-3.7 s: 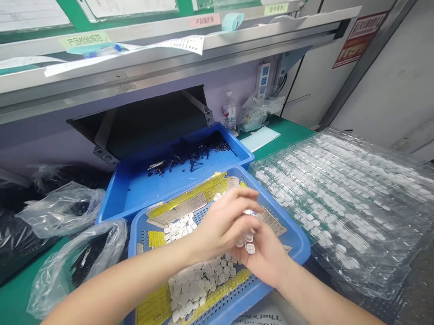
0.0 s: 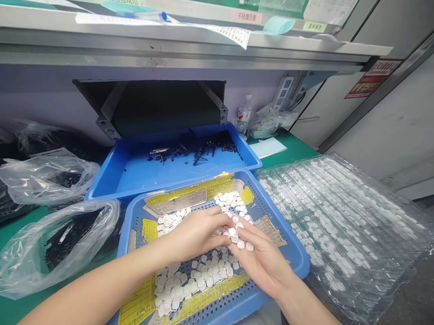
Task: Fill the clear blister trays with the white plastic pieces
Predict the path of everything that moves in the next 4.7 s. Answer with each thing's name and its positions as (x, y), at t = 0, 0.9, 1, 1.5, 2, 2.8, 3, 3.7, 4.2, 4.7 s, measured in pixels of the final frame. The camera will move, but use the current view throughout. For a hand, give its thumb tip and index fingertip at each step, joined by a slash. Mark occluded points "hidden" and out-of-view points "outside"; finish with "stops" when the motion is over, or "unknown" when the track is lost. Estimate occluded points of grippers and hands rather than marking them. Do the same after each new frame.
handful of white plastic pieces: (236, 235) (240, 234) (240, 234) (241, 237) (250, 250) (226, 232) (226, 231) (244, 242) (241, 237) (244, 233)
left hand: (230, 241)/(233, 230) (221, 224)/(219, 226) (221, 224)/(218, 225) (223, 221)/(221, 223) (229, 224)/(222, 225) (229, 242)/(236, 221) (232, 247)/(237, 222) (227, 221)/(233, 214) (227, 217)/(229, 213) (234, 234)/(238, 227)
right hand: (237, 225)/(232, 211) (244, 230)/(231, 211) (244, 232)/(231, 212) (244, 218)/(234, 214) (242, 221)/(251, 236) (232, 226)/(232, 232) (231, 226)/(233, 232) (240, 223)/(241, 224) (246, 217)/(240, 218) (262, 212)/(238, 204)

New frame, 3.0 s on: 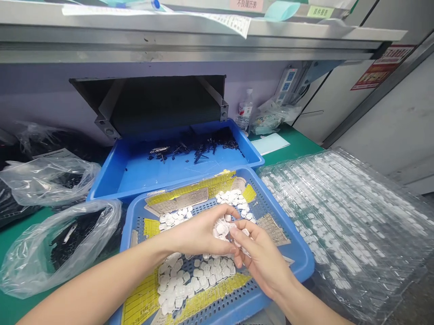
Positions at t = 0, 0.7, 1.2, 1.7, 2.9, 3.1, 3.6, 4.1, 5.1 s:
handful of white plastic pieces: (227, 231) (246, 243) (243, 237) (246, 233) (248, 236) (242, 245) (236, 237) (241, 250) (334, 219)
left hand: (234, 248)/(239, 222) (228, 221)/(235, 214) (228, 217)/(230, 212) (236, 234)/(240, 227) (237, 226)/(242, 206) (234, 205)/(241, 208) (236, 212)/(246, 214) (230, 198)/(227, 203) (234, 198)/(223, 205)
right hand: (232, 226)/(235, 231) (242, 222)/(243, 223) (248, 217)/(242, 218) (265, 211)/(240, 203) (256, 216)/(243, 211) (242, 220)/(233, 225) (233, 222)/(230, 236) (231, 227)/(224, 226) (319, 200)/(314, 205)

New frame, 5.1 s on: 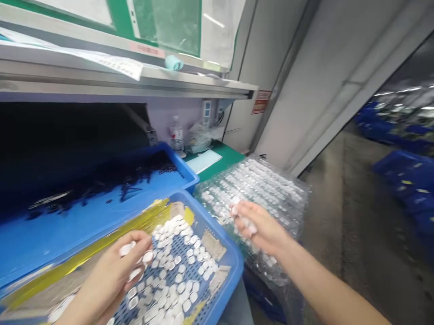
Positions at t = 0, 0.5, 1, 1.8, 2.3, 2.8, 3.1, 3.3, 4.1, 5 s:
handful of white plastic pieces: (244, 218) (275, 179) hidden hidden hidden hidden hidden hidden hidden hidden
handful of white plastic pieces: (132, 255) hidden hidden (163, 284) (163, 287) (164, 283) (168, 291) (165, 283) (167, 290) (191, 264)
right hand: (233, 206)/(232, 211) (271, 176)/(270, 176) (280, 182)/(278, 182) (178, 247)/(158, 253) (177, 250)/(162, 259) (176, 251)/(165, 259) (163, 267)/(161, 271) (166, 261)/(162, 261) (170, 256)/(166, 263) (188, 245)/(187, 243)

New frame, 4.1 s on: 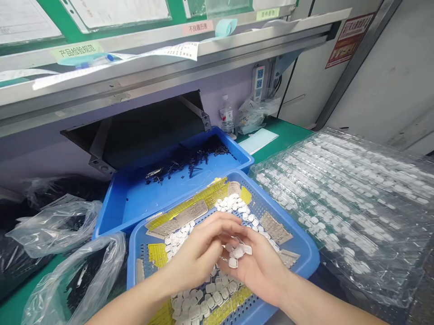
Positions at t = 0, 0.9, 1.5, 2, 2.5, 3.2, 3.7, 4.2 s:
handful of white plastic pieces: (237, 253) (254, 238) (254, 239) (239, 250) (240, 246) (359, 204) (326, 142) hidden
left hand: (220, 245)/(250, 238) (228, 253)/(229, 256) (221, 271)/(222, 269) (229, 232)/(219, 227) (230, 224)/(222, 223) (243, 242)/(241, 246) unknown
right hand: (234, 226)/(232, 231) (250, 221)/(248, 219) (250, 222)/(249, 218) (233, 231)/(233, 229) (232, 234)/(232, 228) (343, 188)/(346, 187) (326, 133)/(323, 132) (322, 156)/(314, 157)

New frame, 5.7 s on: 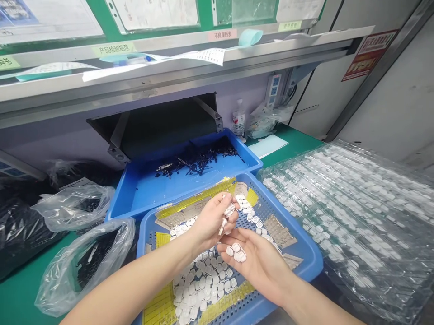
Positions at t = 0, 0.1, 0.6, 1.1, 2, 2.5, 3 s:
handful of white plastic pieces: (231, 237) (232, 237) (238, 235) (242, 233) (243, 234) (263, 243) (263, 239)
left hand: (233, 193)/(235, 202) (234, 194)/(236, 202) (231, 194)/(235, 199) (238, 202)/(239, 203) (242, 205)/(243, 209) (231, 216)/(234, 215) (229, 241)/(230, 239)
right hand: (237, 227)/(227, 229) (238, 226)/(227, 229) (242, 224)/(238, 229) (246, 221)/(237, 221) (246, 224)/(238, 220) (259, 218)/(258, 224) (260, 220)/(257, 216)

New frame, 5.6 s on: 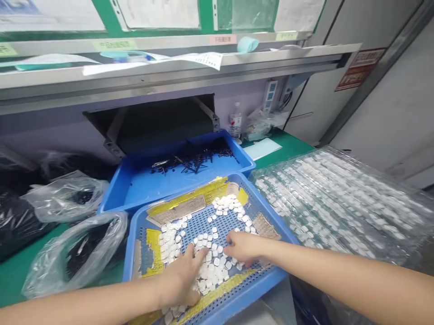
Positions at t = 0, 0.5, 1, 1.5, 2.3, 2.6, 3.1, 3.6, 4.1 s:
handful of white plastic pieces: (212, 264) (216, 242) (222, 226) (218, 227) (213, 222) (215, 223) (215, 222) (215, 230) (213, 231)
left hand: (192, 298)/(208, 249) (217, 240)/(217, 230) (215, 214)/(214, 215) (221, 221)/(225, 221) (219, 219)/(219, 221) (224, 219)/(222, 222) (221, 218)/(221, 217) (223, 217)/(225, 227) (222, 216)/(228, 218)

